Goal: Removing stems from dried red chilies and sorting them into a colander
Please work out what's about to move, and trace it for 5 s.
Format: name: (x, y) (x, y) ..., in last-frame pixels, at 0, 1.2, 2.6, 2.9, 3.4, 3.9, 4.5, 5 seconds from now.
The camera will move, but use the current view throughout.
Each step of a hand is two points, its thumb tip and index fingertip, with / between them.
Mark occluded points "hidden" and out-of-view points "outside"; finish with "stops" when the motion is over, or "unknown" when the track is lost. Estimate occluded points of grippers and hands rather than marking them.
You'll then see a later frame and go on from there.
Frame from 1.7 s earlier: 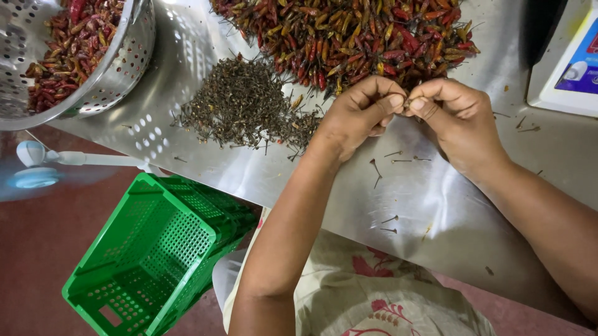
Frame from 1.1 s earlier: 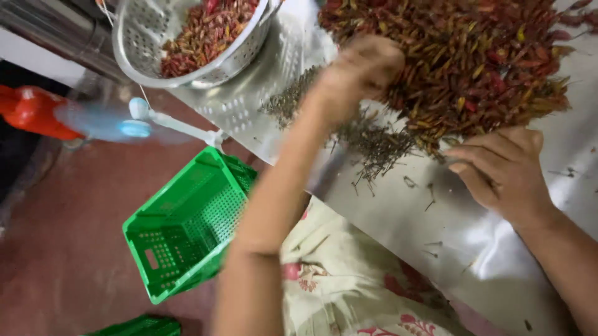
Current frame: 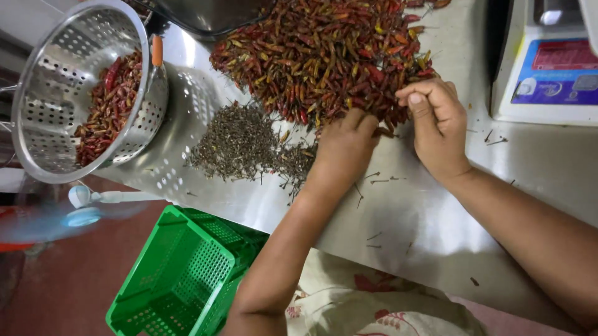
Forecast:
small orange-brown dried chili: hidden hidden hidden hidden hidden hidden (370, 129) (379, 121)
left hand: (375, 138)/(374, 121) (370, 116)/(370, 93) (376, 115)/(376, 108) (379, 123)/(375, 117) (383, 126)/(381, 121) (312, 89)/(320, 89) (326, 93)/(331, 90) (345, 102)/(349, 103)
right hand: (414, 90)/(398, 92) (380, 117)/(385, 98) (377, 118)/(381, 112) (382, 110)/(378, 108) (378, 118)/(381, 120) (376, 125)/(378, 127) (374, 133)/(374, 123) (382, 124)/(385, 123)

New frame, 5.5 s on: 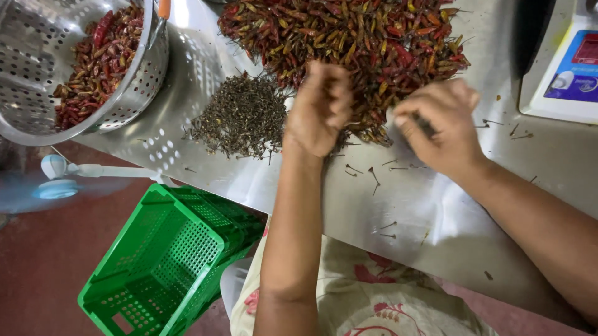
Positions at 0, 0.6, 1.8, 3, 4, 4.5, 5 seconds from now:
small brownish dried chili: hidden (371, 131) (405, 96) hidden hidden hidden hidden
left hand: (320, 67)/(342, 82) (321, 64)/(335, 74) (400, 104)/(396, 93) (394, 114)/(386, 113) (390, 108)/(388, 102) (397, 107)/(398, 102) (344, 77)/(352, 85)
right hand: (397, 118)/(398, 115) (381, 132)/(383, 126) (414, 98)/(413, 100) (404, 106)/(401, 102) (399, 110)/(402, 107) (401, 106)/(401, 117) (399, 122)/(396, 117)

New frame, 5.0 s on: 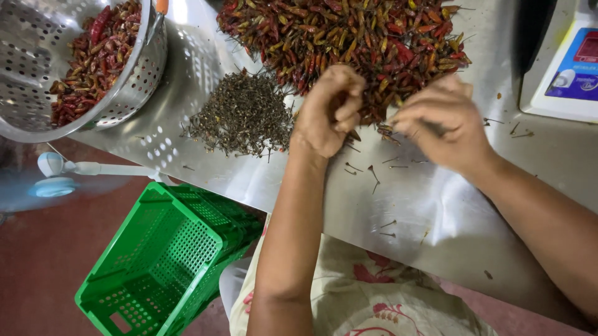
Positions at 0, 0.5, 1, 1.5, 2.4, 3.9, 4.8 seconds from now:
left hand: (344, 76)/(352, 85) (331, 67)/(332, 81) (359, 78)/(359, 87) (400, 107)/(392, 117) (296, 63)/(309, 71) (312, 71)/(310, 75) (402, 112)/(394, 109)
right hand: (399, 122)/(396, 117) (428, 97)/(413, 94) (410, 107)/(409, 105) (410, 103)/(408, 110) (391, 136)/(395, 138) (385, 135)/(383, 130) (398, 109)/(404, 106)

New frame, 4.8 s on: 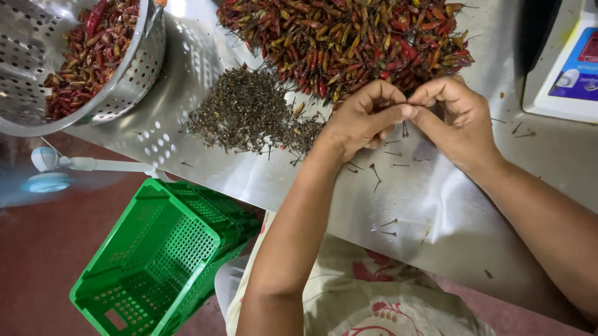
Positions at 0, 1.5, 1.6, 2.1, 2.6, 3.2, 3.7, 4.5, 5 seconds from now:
small yellowish dried chili: hidden (407, 102) (408, 101) (362, 64) hidden hidden hidden hidden hidden
left hand: (409, 109)/(401, 106) (400, 106)/(398, 98) (398, 105)/(397, 97) (352, 71)/(350, 66) (92, 10)/(80, 5) (299, 107)/(290, 103) (327, 100)/(326, 101) (380, 128)/(381, 129) (341, 116)/(336, 104)
right hand: (405, 107)/(411, 103) (408, 103)/(403, 106) (408, 101)/(402, 106) (387, 123)/(386, 124) (397, 114)/(392, 118) (399, 112)/(395, 115) (401, 113)/(396, 117) (394, 128)/(392, 128) (384, 136)/(381, 131)

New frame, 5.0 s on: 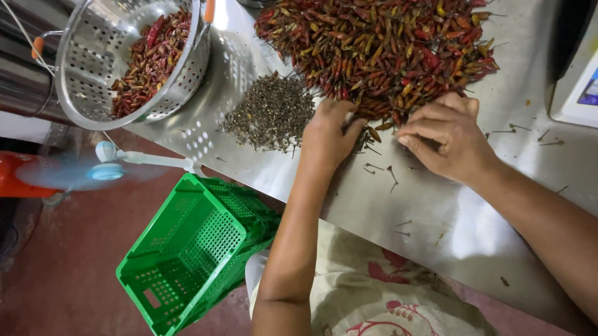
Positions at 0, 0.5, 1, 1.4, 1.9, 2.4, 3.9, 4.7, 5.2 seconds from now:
left hand: (360, 122)/(356, 111) (344, 110)/(344, 111) (397, 121)/(389, 119) (426, 108)/(416, 105) (424, 116)/(426, 110) (424, 109)/(426, 106) (422, 111)/(426, 104) (418, 104)/(422, 101) (418, 107)/(421, 103)
right hand: (400, 142)/(398, 137) (402, 132)/(402, 130) (400, 135)/(410, 116) (424, 109)/(426, 123) (432, 104)/(429, 103) (433, 105)/(430, 107) (429, 112)/(428, 117) stops

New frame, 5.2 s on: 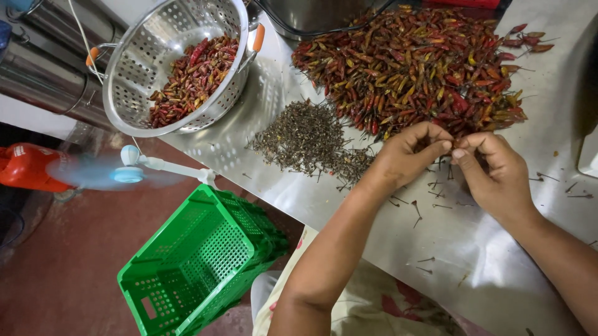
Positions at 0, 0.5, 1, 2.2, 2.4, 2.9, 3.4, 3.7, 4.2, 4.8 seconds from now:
left hand: (448, 144)/(451, 141) (451, 149)/(456, 141) (451, 152)/(447, 150) (454, 153)/(449, 153) (455, 149)/(449, 148) (444, 135)/(441, 137) (418, 119)/(416, 122) (413, 117)/(410, 119) (408, 111)/(408, 120) (412, 117)/(410, 121)
right hand: (458, 149)/(458, 153) (453, 154)/(453, 157) (452, 153)/(454, 164) (458, 158)/(461, 166) (459, 153)/(457, 159) (462, 148)/(461, 149) (445, 162)/(445, 162) (452, 159)/(451, 159) (425, 185)/(417, 174) (433, 169)/(432, 166)

